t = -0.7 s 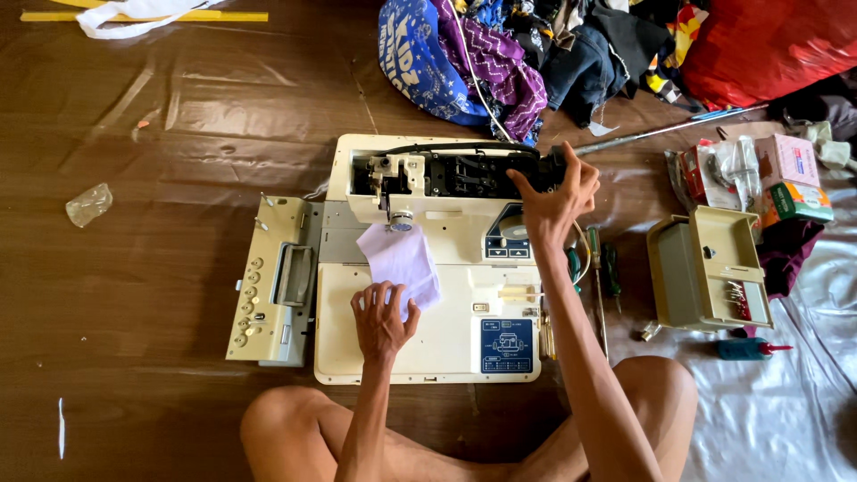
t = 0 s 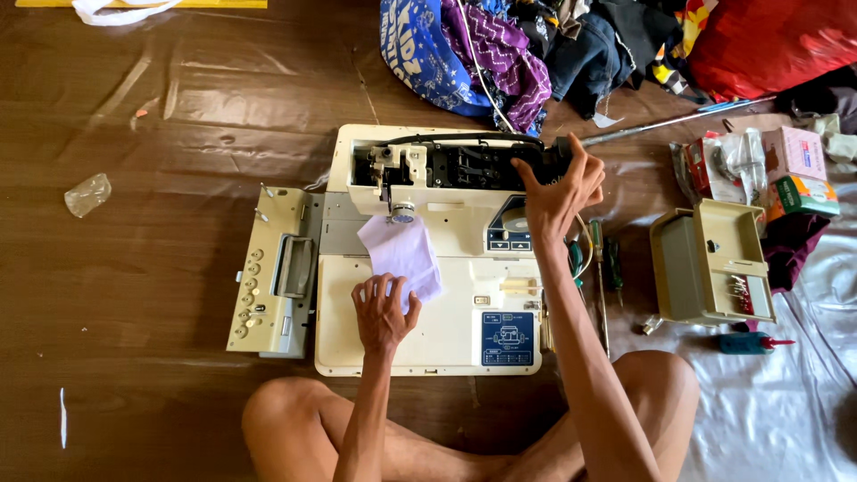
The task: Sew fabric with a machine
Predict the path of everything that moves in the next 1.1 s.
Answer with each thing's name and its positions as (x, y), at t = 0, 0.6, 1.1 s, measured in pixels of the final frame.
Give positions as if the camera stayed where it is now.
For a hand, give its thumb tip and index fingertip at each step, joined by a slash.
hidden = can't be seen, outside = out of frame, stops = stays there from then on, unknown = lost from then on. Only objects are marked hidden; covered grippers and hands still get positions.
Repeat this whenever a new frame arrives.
left hand: (411, 293)/(405, 282) (410, 294)/(404, 282) (408, 290)/(396, 267)
right hand: (515, 161)/(572, 139) (519, 189)/(548, 176) (432, 203)/(438, 198)

